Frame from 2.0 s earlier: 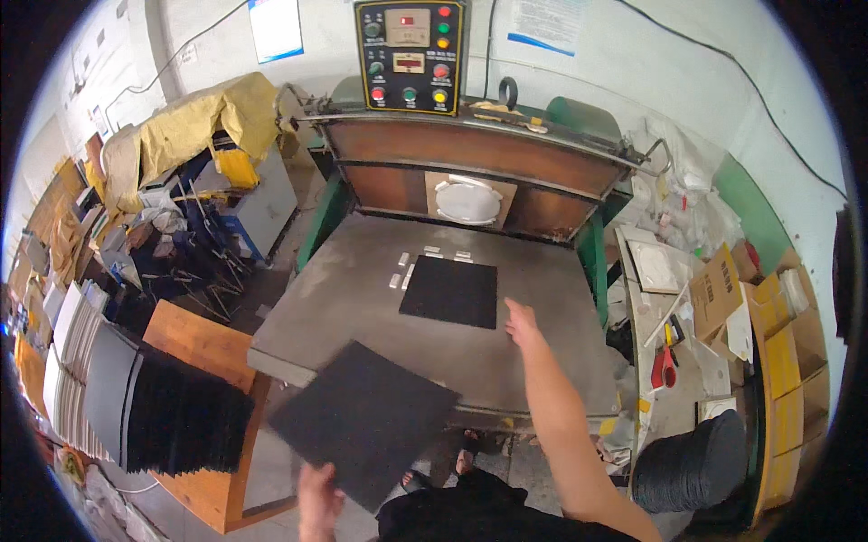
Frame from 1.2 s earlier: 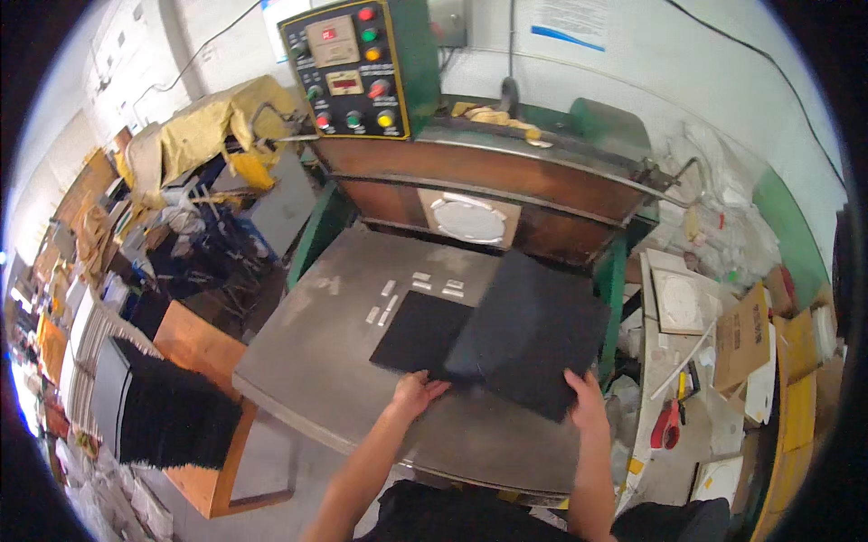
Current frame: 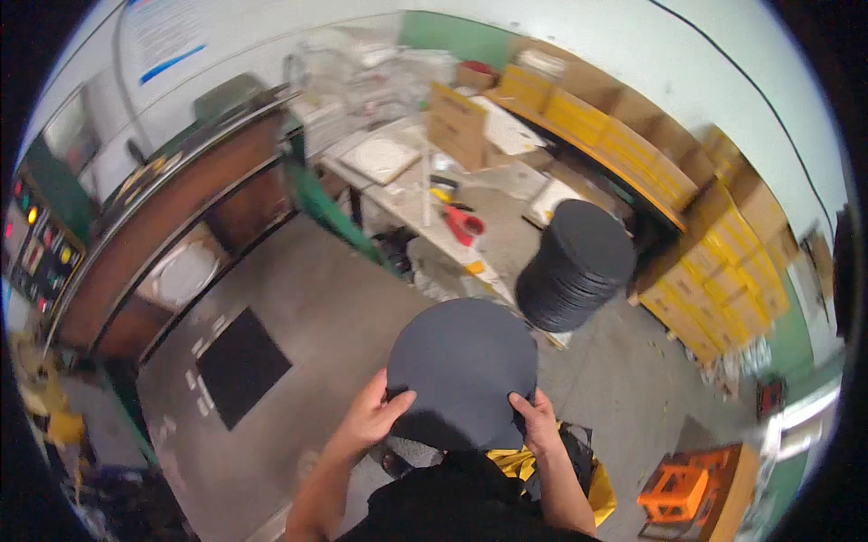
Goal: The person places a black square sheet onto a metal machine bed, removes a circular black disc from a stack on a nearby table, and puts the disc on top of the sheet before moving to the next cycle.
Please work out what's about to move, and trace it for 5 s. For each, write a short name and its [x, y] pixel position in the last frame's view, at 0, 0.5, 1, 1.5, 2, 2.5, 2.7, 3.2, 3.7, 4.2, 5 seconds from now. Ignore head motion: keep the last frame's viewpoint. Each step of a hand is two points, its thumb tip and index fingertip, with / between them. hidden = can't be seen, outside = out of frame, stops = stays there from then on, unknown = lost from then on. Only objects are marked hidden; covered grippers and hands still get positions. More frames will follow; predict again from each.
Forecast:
black die-cut sheet: [462, 373] [580, 231] [594, 241] stops
black die-cut sheet: [243, 367] [243, 367] [243, 367] [243, 367] [243, 367] [243, 367] [243, 367] [243, 367] [236, 363] [318, 267] [435, 338]
black die-cut sheet: hidden hidden hidden hidden hidden hidden hidden [278, 533] [308, 485] [237, 365] [235, 360]
black offcut frame: [507, 436] [662, 418] [594, 444] hidden hidden hidden hidden hidden hidden hidden hidden
left hand: [404, 390]/[407, 369] [541, 248]/[536, 233] [566, 238]/[562, 238] [305, 515]/[291, 510] unknown
right hand: [518, 396]/[513, 384] [640, 435]/[640, 437] [546, 475]/[548, 474] [525, 369]/[525, 369] [411, 418]/[413, 417] [440, 407]/[448, 411] [407, 422]/[408, 417] [269, 317]/[278, 314] [260, 341]/[261, 340] [377, 262]/[370, 254] [504, 353]/[500, 335]

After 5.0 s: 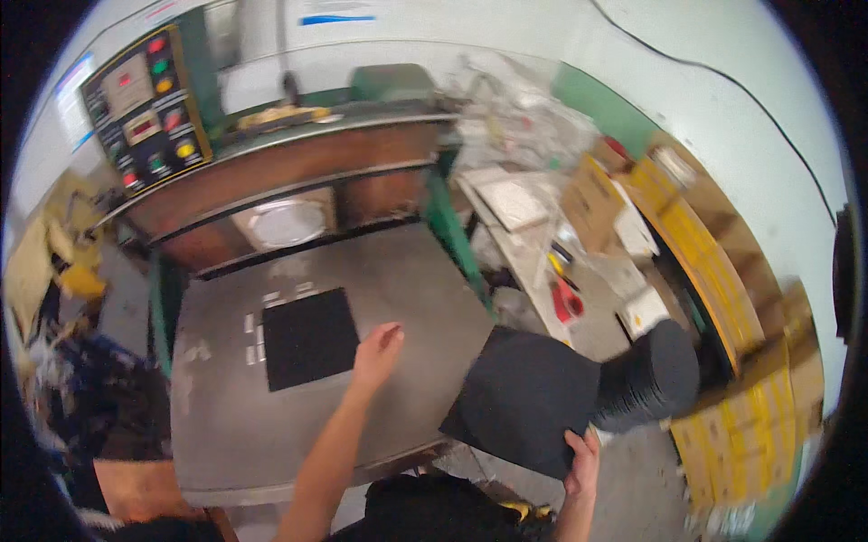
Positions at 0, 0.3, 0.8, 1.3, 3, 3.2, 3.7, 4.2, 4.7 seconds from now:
black die-cut sheet: [523, 400] [548, 419] [679, 353] [683, 363] hidden [678, 357] stops
black die-cut sheet: [311, 339] [311, 339] [311, 339] [311, 339] [311, 339] [311, 339] [311, 339] [304, 328] [438, 299]
black die-cut sheet: hidden hidden hidden hidden hidden hidden [320, 497] [344, 453] [311, 339]
black offcut frame: hidden [556, 483] [623, 506] [571, 531] hidden hidden hidden hidden hidden
left hand: [399, 339]/[393, 327] [491, 423]/[497, 407] [634, 357]/[633, 345] [658, 364]/[653, 360] unknown
right hand: [571, 434]/[572, 417] [572, 454]/[570, 439] [613, 531]/[611, 532] outside [457, 453]/[464, 451] [398, 475]/[394, 465] [369, 291]/[371, 305] [343, 316]/[343, 316] [492, 320]/[483, 308]

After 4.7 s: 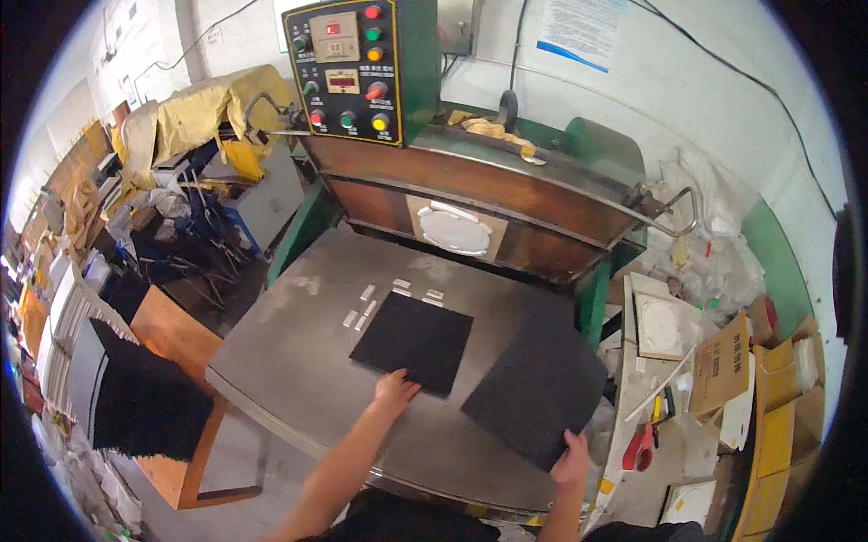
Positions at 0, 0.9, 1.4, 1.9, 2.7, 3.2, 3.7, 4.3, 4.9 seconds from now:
black die-cut sheet: [537, 389] [531, 497] outside outside hidden hidden hidden outside outside
black die-cut sheet: hidden hidden hidden hidden [85, 390] [88, 368] [91, 427] [297, 459] [365, 454]
left hand: [403, 373]/[403, 371] [489, 435]/[500, 444] [610, 531]/[622, 520] outside [123, 446]/[119, 441] [88, 426]/[92, 427] [90, 469]/[92, 461] [245, 466]/[251, 448] [332, 480]/[338, 473]
right hand: [567, 433]/[569, 417] outside/[537, 537] outside outside [486, 534]/[488, 537] [410, 493]/[414, 492] [457, 534]/[464, 532] [488, 370]/[488, 362] [452, 344]/[452, 344]

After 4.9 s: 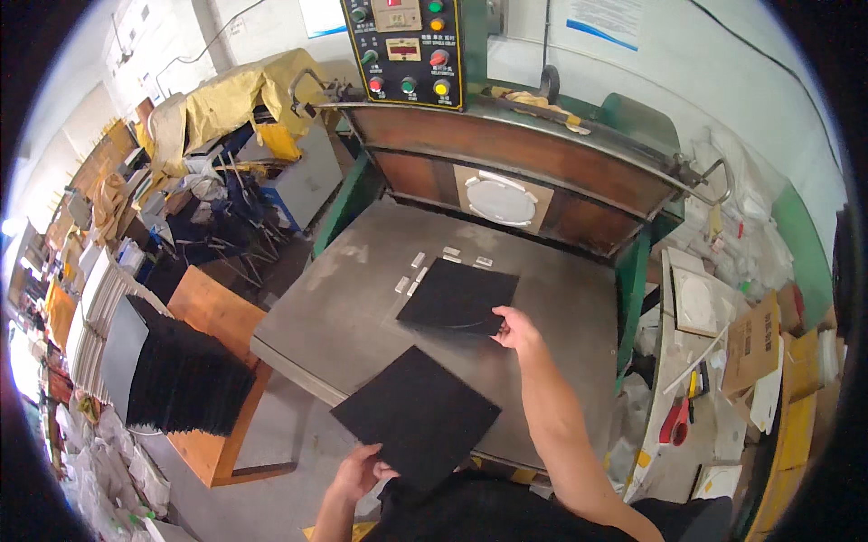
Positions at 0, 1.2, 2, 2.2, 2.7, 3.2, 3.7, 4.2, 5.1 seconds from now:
black die-cut sheet: [458, 299] [578, 443] [689, 488] [719, 541] outside [702, 534] stops
black die-cut sheet: [415, 417] [458, 304] stops
black die-cut sheet: hidden hidden hidden hidden hidden [114, 381] [120, 369] [126, 417] [362, 438]
black offcut frame: hidden [547, 525] outside outside outside hidden hidden hidden hidden
left hand: [379, 448]/[385, 440] [525, 345]/[525, 338] [645, 472]/[656, 460] [699, 528]/[704, 521] [689, 537]/[683, 535] [347, 429]/[348, 421] [127, 417]/[134, 418] [124, 466]/[130, 466] [317, 463]/[320, 440]
right hand: [496, 308]/[497, 309] [576, 501]/[590, 483] outside outside outside [539, 532]/[534, 537] [500, 459]/[499, 463] [485, 477]/[489, 481] [511, 315]/[515, 322]

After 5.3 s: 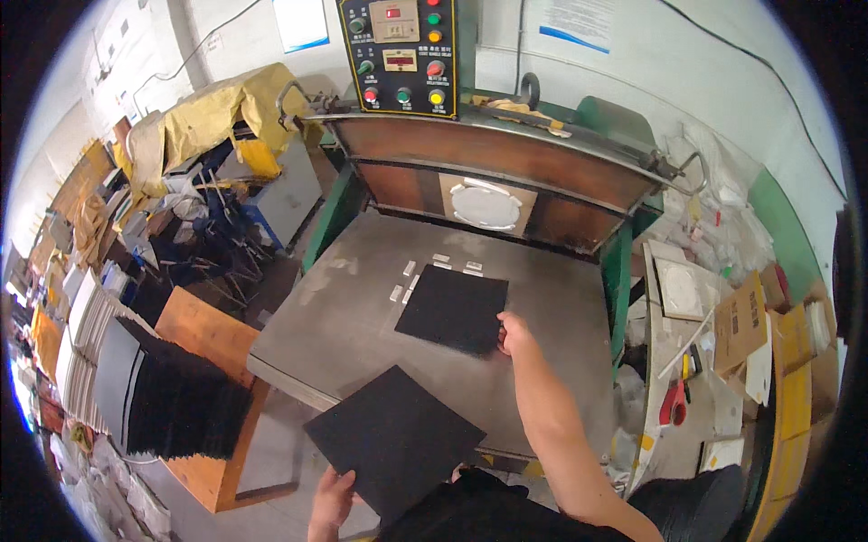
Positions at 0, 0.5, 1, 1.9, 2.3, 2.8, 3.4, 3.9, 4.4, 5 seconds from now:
black die-cut sheet: [454, 309] [516, 284] [587, 411] [578, 479] [701, 484] [714, 518] [718, 508] stops
black die-cut sheet: [395, 442] [447, 343] [463, 309] [462, 302] stops
black square sheet: hidden hidden hidden hidden hidden hidden [118, 425] [110, 400] [116, 421] [278, 402]
left hand: [352, 475]/[351, 455] [439, 376]/[442, 376] [492, 342]/[482, 328] [547, 449]/[555, 446] [670, 470]/[677, 457] [706, 500]/[702, 495] [523, 477]/[524, 469] [124, 444]/[121, 448] [130, 480]/[134, 474] [258, 444]/[259, 429]
right hand: [498, 314]/[500, 319] [559, 315]/[553, 306] [613, 457]/[617, 444] [577, 528]/[577, 518] outside outside outside [500, 479]/[499, 482] [484, 479]/[485, 479] [510, 340]/[514, 334]

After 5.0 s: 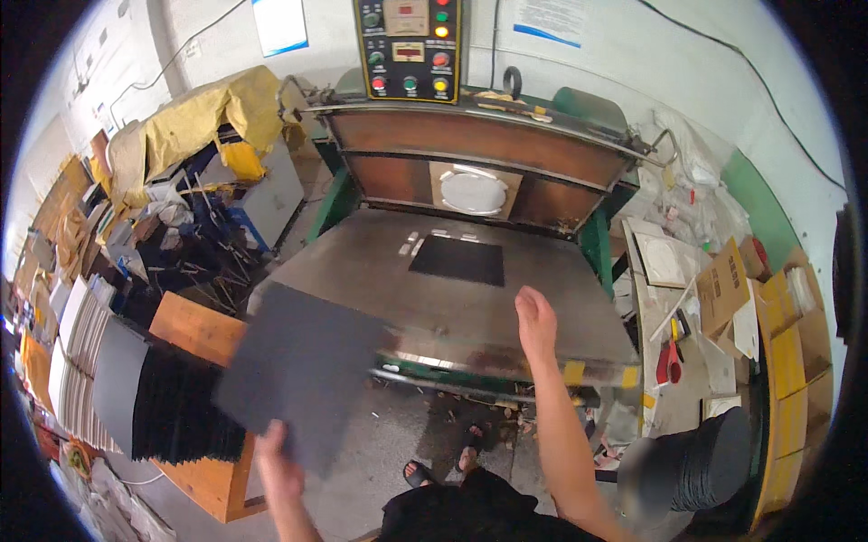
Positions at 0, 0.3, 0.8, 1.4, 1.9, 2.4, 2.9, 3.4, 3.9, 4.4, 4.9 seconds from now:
black die-cut sheet: [460, 260] [456, 286] [474, 259] [595, 373] [585, 412] [625, 445] [738, 459] [730, 458] hidden hidden hidden
black square sheet: [301, 375] [432, 408] [459, 337] [464, 281] [466, 284] [466, 284] [466, 284] hidden hidden hidden hidden
black square sheet: hidden hidden hidden hidden hidden hidden hidden hidden [127, 369] [119, 392] [118, 415]
black offcut frame: hidden hidden hidden hidden hidden [610, 510] outside outside hidden hidden hidden
left hand: [277, 428]/[275, 415] [397, 444]/[395, 433] [438, 384]/[440, 379] [498, 311]/[485, 292] [529, 316]/[525, 309] [593, 418]/[600, 415] [723, 441]/[723, 440] [687, 417]/[680, 416] [186, 450]/[182, 447] [130, 454]/[132, 453] [131, 469]/[127, 461]
right hand: [515, 303]/[518, 299] [498, 297]/[500, 300] [519, 272]/[513, 267] [621, 414]/[623, 402] [603, 466]/[608, 455] [608, 526]/[602, 521] outside outside [558, 473]/[555, 477] [487, 439]/[489, 441] [507, 451]/[511, 453]

